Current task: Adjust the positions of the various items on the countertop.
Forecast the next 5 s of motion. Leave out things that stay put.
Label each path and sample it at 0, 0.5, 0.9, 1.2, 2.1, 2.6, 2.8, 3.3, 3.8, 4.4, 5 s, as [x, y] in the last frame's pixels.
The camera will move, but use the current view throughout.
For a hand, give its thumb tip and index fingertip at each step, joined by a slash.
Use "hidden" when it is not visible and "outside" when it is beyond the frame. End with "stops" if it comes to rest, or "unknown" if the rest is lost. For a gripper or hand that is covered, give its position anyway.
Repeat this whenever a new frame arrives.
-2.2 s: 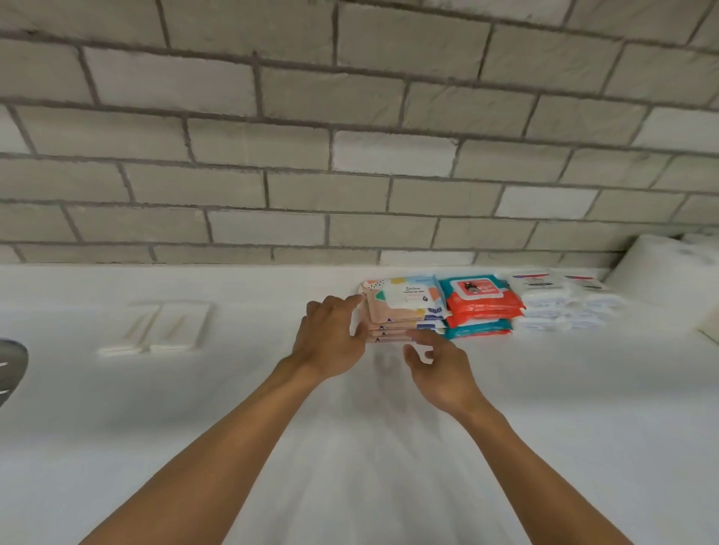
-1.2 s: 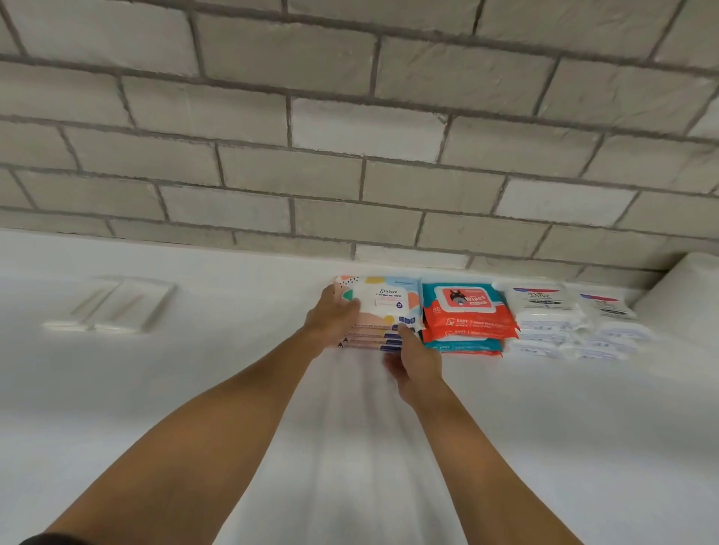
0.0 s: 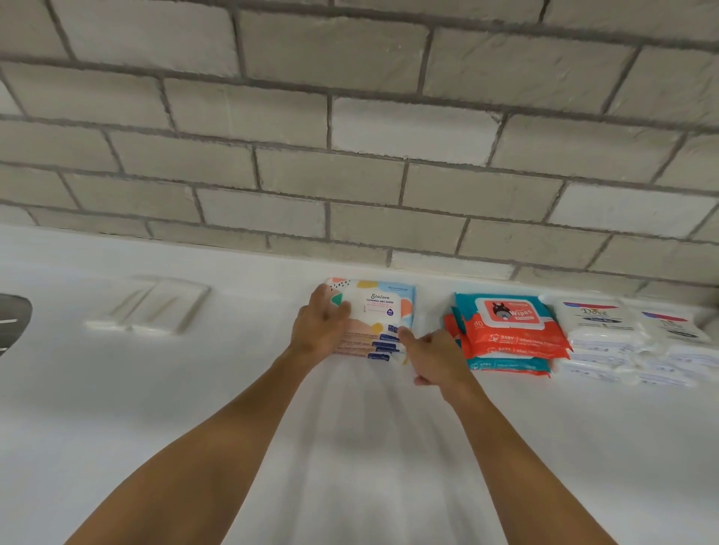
stack of pastel wipe packs: [372, 317] [365, 315] [336, 313] [306, 309] [267, 305] stops
left hand: [348, 296]/[336, 286] [339, 301]/[328, 291] [307, 296]/[297, 284] [273, 294]/[267, 282] [225, 283]/[219, 276] [224, 273]/[218, 257] [270, 303]/[263, 282] [410, 370]/[391, 323] [505, 368]/[484, 317] [498, 312]/[469, 303] [492, 312]/[469, 301]
right hand: [402, 325]/[414, 340] [379, 315]/[385, 310] [347, 311]/[356, 309] [313, 308]/[325, 308] [278, 299]/[298, 296] [308, 331]/[315, 318] [333, 356]/[333, 339] [480, 406]/[477, 381] [560, 378]/[552, 357] [557, 342]/[548, 343] [534, 338]/[525, 336]

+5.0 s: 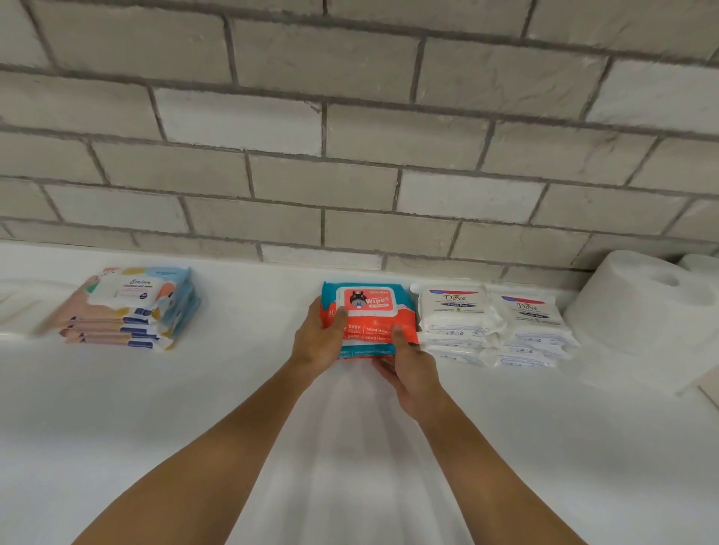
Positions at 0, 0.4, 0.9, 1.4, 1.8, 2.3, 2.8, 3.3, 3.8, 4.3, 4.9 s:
stack of red and teal wipe packs: [367, 319] [356, 318] [323, 316] [286, 314] [268, 312] [256, 311] [251, 314] stops
left hand: [348, 300]/[337, 292] [327, 299]/[326, 295] [277, 304]/[285, 296] [233, 304]/[246, 293] [211, 302]/[224, 292] [201, 302]/[215, 293] [180, 313]/[193, 299] [158, 336]/[161, 326] [293, 355]/[299, 344] [425, 340]/[409, 326] [442, 304]/[418, 294]
right hand: [392, 325]/[391, 324] [378, 322]/[377, 332] [339, 318]/[343, 336] [301, 314]/[314, 333] [278, 312]/[292, 330] [270, 311]/[282, 329] [267, 315]/[304, 321] [299, 358]/[305, 358] [409, 424]/[395, 410] [520, 386]/[510, 393] [490, 328]/[476, 339]

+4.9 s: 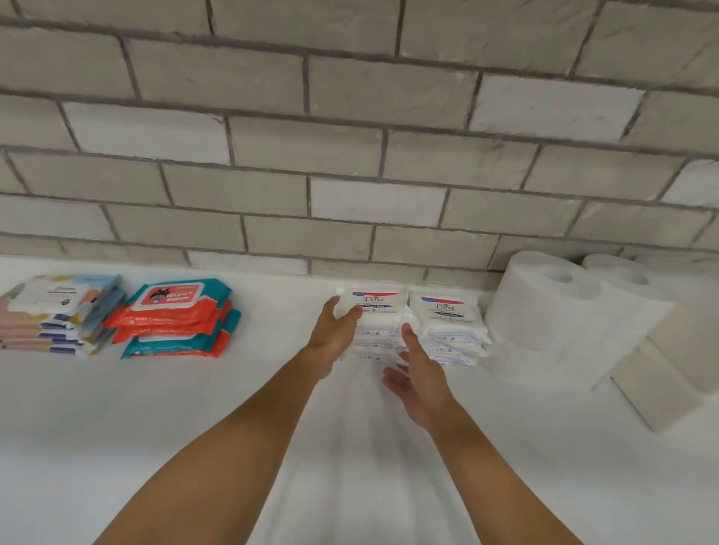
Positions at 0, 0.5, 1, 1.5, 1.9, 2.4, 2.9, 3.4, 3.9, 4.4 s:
stack of white Dove wipe packs: [373, 320] [365, 319] [332, 317] [300, 314] [288, 313] [285, 315] [289, 319] stops
left hand: [358, 304]/[341, 296] [352, 304]/[354, 301] [305, 304]/[315, 302] [266, 308]/[276, 301] [254, 310]/[263, 304] [247, 321]/[244, 309] [282, 376]/[284, 369] [412, 330]/[391, 319] [443, 312]/[419, 294] [443, 314]/[420, 293]
right hand: [401, 327]/[394, 339] [388, 323]/[384, 324] [352, 320]/[342, 337] [320, 319]/[314, 338] [308, 319]/[305, 336] [315, 321]/[324, 332] [394, 353]/[391, 362] [487, 344]/[468, 359] [479, 331]/[454, 337] [473, 328]/[455, 335]

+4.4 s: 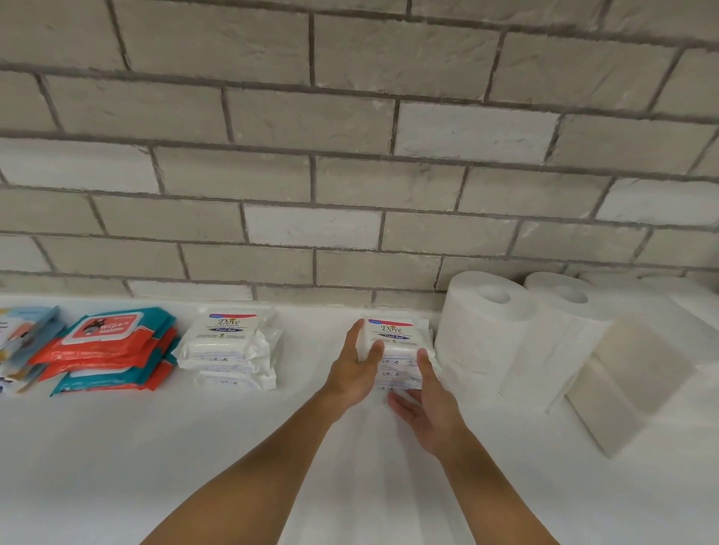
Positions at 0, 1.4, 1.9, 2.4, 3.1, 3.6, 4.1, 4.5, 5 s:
stack of white Dove wipe packs: [397, 349] [321, 350] [315, 347] [302, 347] stops
left hand: [383, 338]/[365, 317] [256, 307]/[253, 299] [213, 324]/[202, 321] [213, 328]/[215, 325] [188, 338]/[186, 311] [259, 397]/[269, 377] [408, 401]/[406, 379] [472, 359]/[436, 336] [487, 346]/[460, 317]
right hand: [416, 352]/[402, 360] [345, 346]/[342, 375] [330, 340]/[347, 336] [314, 335]/[323, 335] [333, 363]/[346, 356] [385, 454]/[381, 438] [511, 422]/[508, 406] [515, 379]/[526, 360] [500, 358]/[512, 330]

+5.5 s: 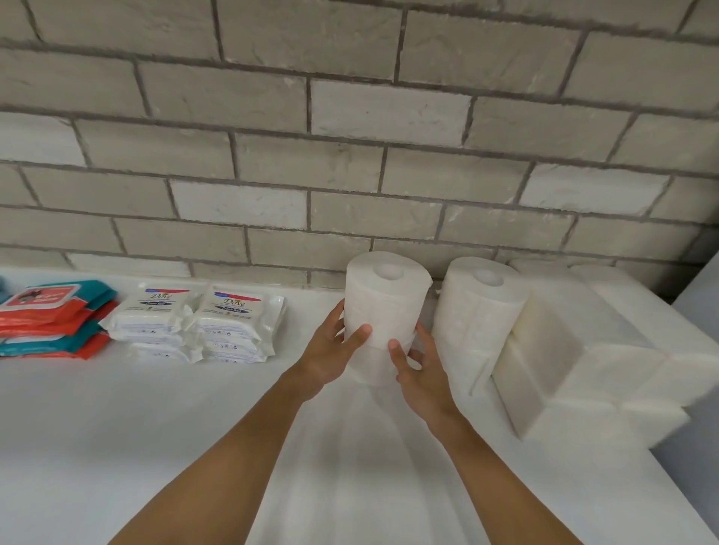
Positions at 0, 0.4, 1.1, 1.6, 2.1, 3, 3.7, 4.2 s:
stack of two toilet paper rolls: [383, 317] [353, 316] [344, 313] stops
stack of two toilet paper rolls: [474, 321] [474, 321] [474, 321] [474, 321] [474, 321] [460, 318] [433, 316] [422, 316]
left hand: [374, 324]/[359, 296] [342, 322]/[327, 296] [317, 327]/[299, 309] [375, 353]/[374, 344] [461, 331]/[430, 303] [458, 323]/[430, 293] [374, 346]/[373, 358] [352, 330]/[321, 297]
right hand: [389, 339]/[411, 315] [360, 336]/[384, 314] [359, 342]/[382, 319] [428, 352]/[447, 334] [469, 350]/[507, 341] [466, 338]/[489, 319] [451, 330]/[470, 317] [428, 326]/[459, 310]

